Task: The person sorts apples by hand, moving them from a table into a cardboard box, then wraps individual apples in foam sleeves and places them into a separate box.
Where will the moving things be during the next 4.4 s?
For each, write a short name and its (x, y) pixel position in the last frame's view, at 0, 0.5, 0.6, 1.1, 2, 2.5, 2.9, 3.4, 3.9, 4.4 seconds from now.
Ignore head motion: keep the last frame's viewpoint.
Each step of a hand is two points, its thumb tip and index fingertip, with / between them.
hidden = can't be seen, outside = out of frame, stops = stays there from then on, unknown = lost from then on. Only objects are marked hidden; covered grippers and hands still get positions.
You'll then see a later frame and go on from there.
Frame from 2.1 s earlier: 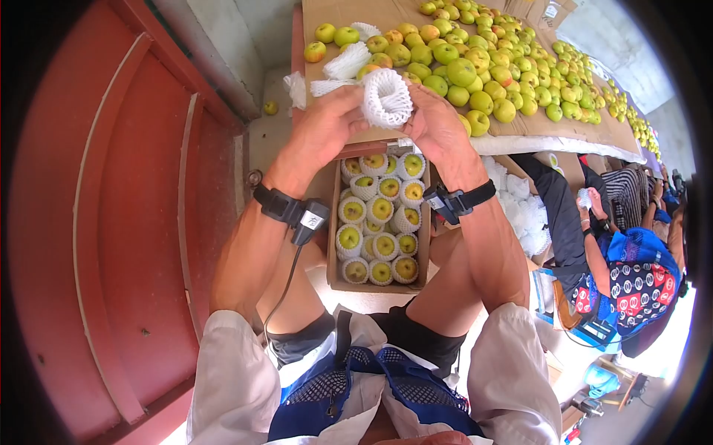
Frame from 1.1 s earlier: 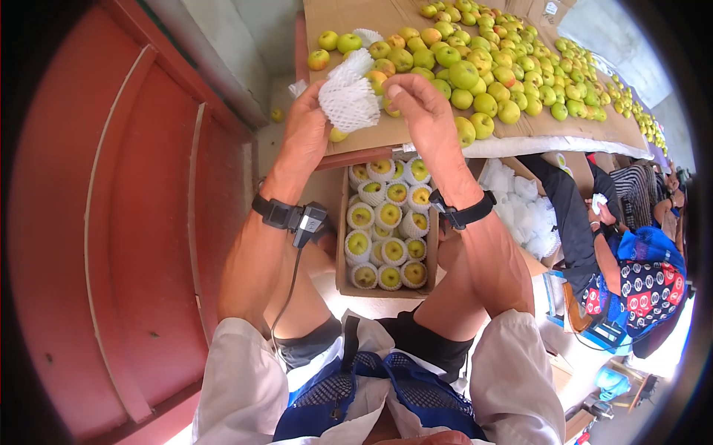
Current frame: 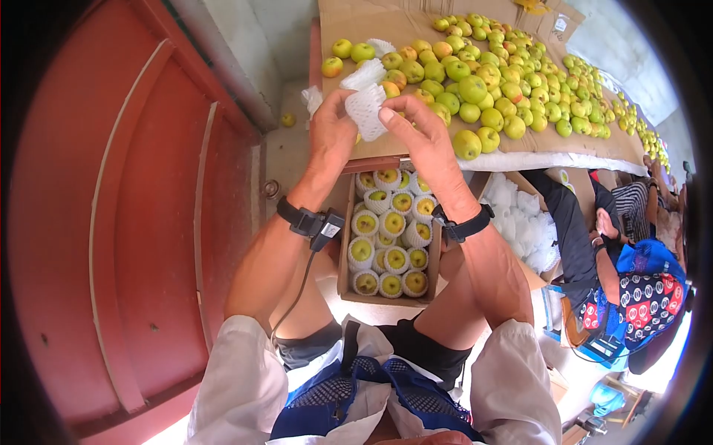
white foam net sleeve: (367, 112) (396, 115) (406, 116) (413, 136) (355, 180) (356, 179) (351, 155) (346, 133) (350, 127) (350, 126)
left hand: (361, 109)/(361, 97) (382, 115)/(382, 102) (391, 113)/(396, 97) (387, 113)/(410, 115) (327, 147)/(349, 136) (328, 143)/(359, 138) unknown
right hand: (381, 127)/(386, 112) (408, 115)/(408, 87) (420, 113)/(414, 85) (432, 120)/(413, 91) (385, 139)/(356, 123) (382, 151)/(346, 127) unknown

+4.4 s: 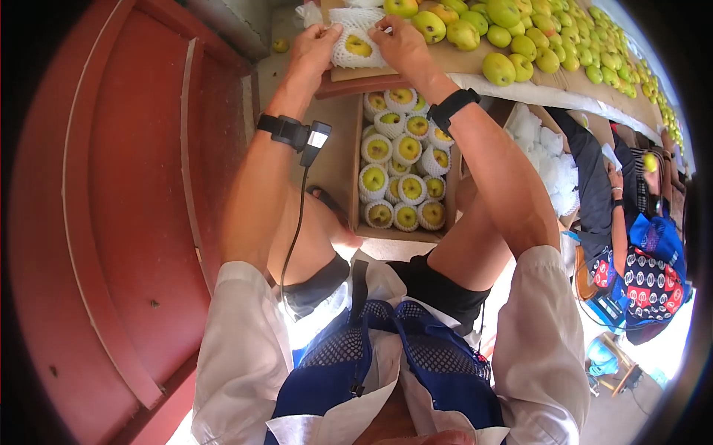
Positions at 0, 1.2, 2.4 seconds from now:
white foam net sleeve: (358, 41) (344, 47) (353, 40)
left hand: (340, 23)/(341, 31) (308, 29)/(323, 32) (310, 25)/(317, 34)
right hand: (369, 31)/(380, 27) (355, 15)/(364, 14) (372, 0)/(373, 8)

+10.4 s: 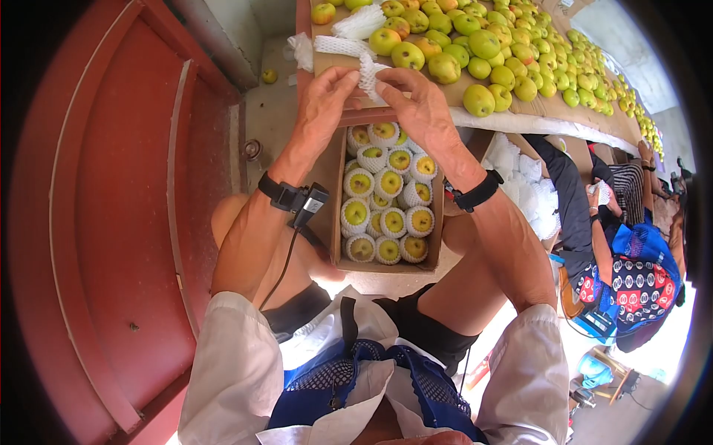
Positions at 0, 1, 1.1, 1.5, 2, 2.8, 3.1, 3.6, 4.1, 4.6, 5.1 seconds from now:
white foam net sleeve: (371, 79) (382, 77) (378, 78) (372, 89) (378, 84) (383, 77) (382, 86) (377, 93) (379, 98) (381, 96) (348, 86)
left hand: (358, 73)/(364, 73) (374, 87)/(367, 74) (366, 85)/(365, 71) (356, 90)/(365, 77) (347, 72)/(374, 66) (366, 103)/(372, 67) (354, 94)/(368, 64) (343, 85)/(367, 73) (357, 90)/(363, 82) (365, 97)/(361, 82) (348, 86)/(349, 67)
right hand: (379, 87)/(383, 78) (386, 93)/(391, 82) (384, 98)/(389, 83) (383, 89)/(381, 84) (414, 67)/(396, 73) (426, 66)/(410, 65) (420, 69)/(401, 67) (401, 75)/(385, 77) (392, 84)/(384, 89) (395, 79)/(391, 84) (391, 74)/(380, 82)

